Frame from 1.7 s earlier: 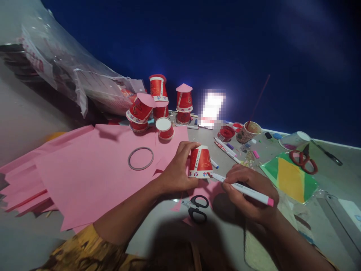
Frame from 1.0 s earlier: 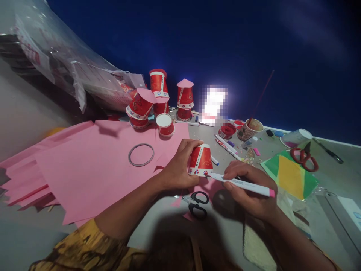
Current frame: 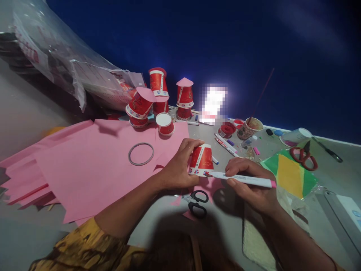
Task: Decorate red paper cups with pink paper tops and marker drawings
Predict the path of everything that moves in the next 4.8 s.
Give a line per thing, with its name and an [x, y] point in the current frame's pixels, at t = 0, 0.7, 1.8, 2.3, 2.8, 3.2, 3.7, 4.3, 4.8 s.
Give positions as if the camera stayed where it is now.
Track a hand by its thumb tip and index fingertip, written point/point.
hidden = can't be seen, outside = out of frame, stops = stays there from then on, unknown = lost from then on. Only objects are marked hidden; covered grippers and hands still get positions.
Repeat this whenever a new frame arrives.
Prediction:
red paper cup with decorated white rim: [201, 160] [204, 160] [205, 160] [204, 155] [201, 153] [204, 154] stops
white marker with pink end: [241, 179] [241, 177] [250, 174] [251, 157] [240, 163] [238, 166] [239, 166] [240, 164] [242, 155]
left hand: [201, 178]/[207, 145] [201, 178]/[208, 144] [205, 179]/[206, 144] [204, 174]/[202, 140] [195, 169]/[201, 138] [194, 171]/[203, 139] [195, 171]/[202, 139] [196, 173]/[203, 141] [197, 174]/[202, 141]
right hand: [227, 178]/[230, 179] [227, 177]/[229, 179] [235, 173]/[237, 173] [248, 154]/[243, 156] [231, 160]/[230, 163] [229, 163]/[227, 165] [228, 163]/[229, 165] [232, 163]/[231, 164] [247, 149]/[234, 153]

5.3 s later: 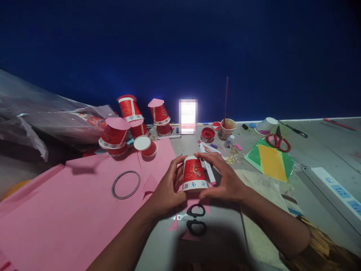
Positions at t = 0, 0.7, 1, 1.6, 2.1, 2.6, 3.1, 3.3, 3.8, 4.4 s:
red paper cup with decorated white rim: [193, 173] [191, 177] [190, 178] [190, 179] [190, 181] [191, 181] [191, 182] [191, 182] [190, 178] [188, 177]
white marker with pink end: [208, 166] [227, 178] [221, 173] [219, 176] [217, 179] [216, 180] [218, 179] [217, 179] [221, 175] [218, 179]
left hand: [196, 198]/[189, 159] [195, 198]/[191, 161] [199, 200]/[192, 161] [197, 201]/[192, 162] [200, 203]/[193, 163] [200, 205]/[193, 164] [200, 204]/[194, 164] [200, 204]/[193, 164] [197, 200]/[191, 162] [193, 196]/[190, 162]
right hand: [198, 203]/[197, 156] [220, 180]/[210, 181] [215, 176]/[213, 175] [211, 181]/[212, 179] [208, 186]/[211, 182] [207, 187]/[209, 184] [209, 186]/[211, 183] [208, 186]/[210, 184] [211, 182]/[214, 179] [207, 185]/[211, 184]

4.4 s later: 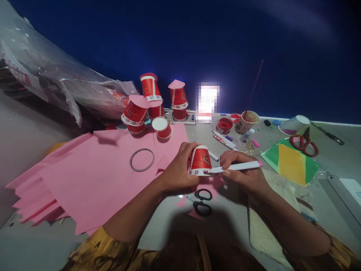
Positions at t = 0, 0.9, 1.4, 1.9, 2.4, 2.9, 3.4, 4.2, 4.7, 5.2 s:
white marker with pink end: [234, 167] [236, 167] [233, 172] [234, 173] [234, 174] [237, 174] [241, 168] [235, 167] [238, 163] [235, 165]
right hand: [222, 171]/[225, 171] [223, 170]/[227, 171] [219, 175]/[223, 177] [221, 175]/[224, 180] [222, 177]/[225, 184] [224, 176]/[227, 183] [224, 172]/[228, 175] [219, 170]/[222, 172] [222, 161]/[227, 168] [220, 164]/[225, 169]

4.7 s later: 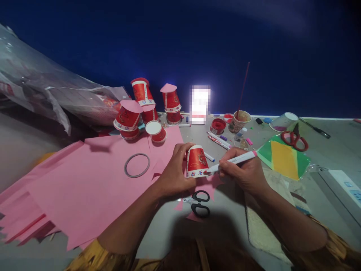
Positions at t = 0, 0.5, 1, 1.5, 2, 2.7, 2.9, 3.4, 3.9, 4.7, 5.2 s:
white marker with pink end: [231, 163] [229, 164] [227, 168] [230, 168] [230, 174] [239, 158] [242, 150] [222, 152] [216, 154] [222, 116] [222, 117]
left hand: [199, 179]/[197, 147] [197, 178]/[198, 148] [197, 179]/[199, 149] [199, 180]/[199, 150] [199, 180]/[199, 150] [198, 177]/[197, 145] [194, 174]/[194, 143] [198, 177]/[195, 142] [197, 177]/[196, 147] [192, 156]/[185, 144] [194, 162]/[186, 144]
right hand: [215, 161]/[221, 167] [214, 164]/[219, 169] [213, 170]/[216, 173] [215, 170]/[218, 171] [218, 176]/[219, 179] [225, 161]/[226, 159] [239, 143]/[233, 150] [209, 180]/[210, 142] [206, 183]/[204, 144] [219, 115]/[220, 120] [218, 116]/[219, 121]

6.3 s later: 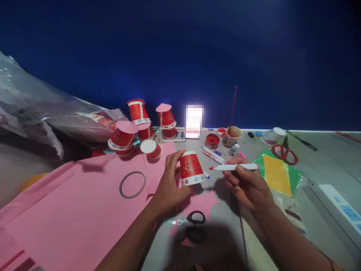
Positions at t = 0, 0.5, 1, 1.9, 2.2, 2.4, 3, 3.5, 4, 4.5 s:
white marker with pink end: [234, 167] [232, 178] [230, 179] [227, 182] [227, 183] [228, 183] [230, 181] [231, 185] stops
left hand: [195, 184]/[187, 151] [192, 189]/[193, 153] [189, 189]/[190, 156] [192, 192]/[192, 159] [192, 192]/[192, 158] [192, 191]/[192, 158] [193, 191]/[192, 157] [192, 193]/[193, 158] [195, 192]/[194, 158] [196, 193]/[195, 159]
right hand: [235, 164]/[231, 164] [226, 175]/[227, 175] [219, 177]/[221, 177] [217, 183]/[219, 183] [217, 183]/[218, 184] [216, 183]/[217, 185] [221, 182]/[223, 181] [219, 187]/[222, 188] [220, 186]/[223, 187] [220, 189]/[222, 191]

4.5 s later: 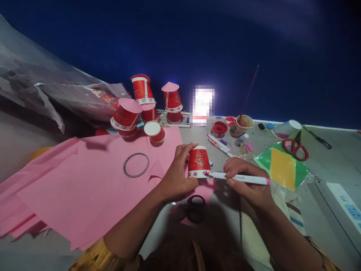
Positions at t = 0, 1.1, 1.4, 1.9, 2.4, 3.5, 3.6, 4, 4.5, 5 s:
white marker with pink end: [239, 178] [242, 178] [240, 179] [243, 177] [241, 171] [240, 170] [240, 170] [240, 170] [241, 170] [245, 170]
right hand: [225, 178]/[227, 180] [229, 179]/[231, 181] [227, 181]/[230, 183] [229, 177]/[233, 178] [229, 168]/[231, 172] [230, 166]/[231, 172] [230, 166]/[231, 172] [229, 167]/[230, 172] [229, 167]/[231, 172] [233, 165]/[236, 171]

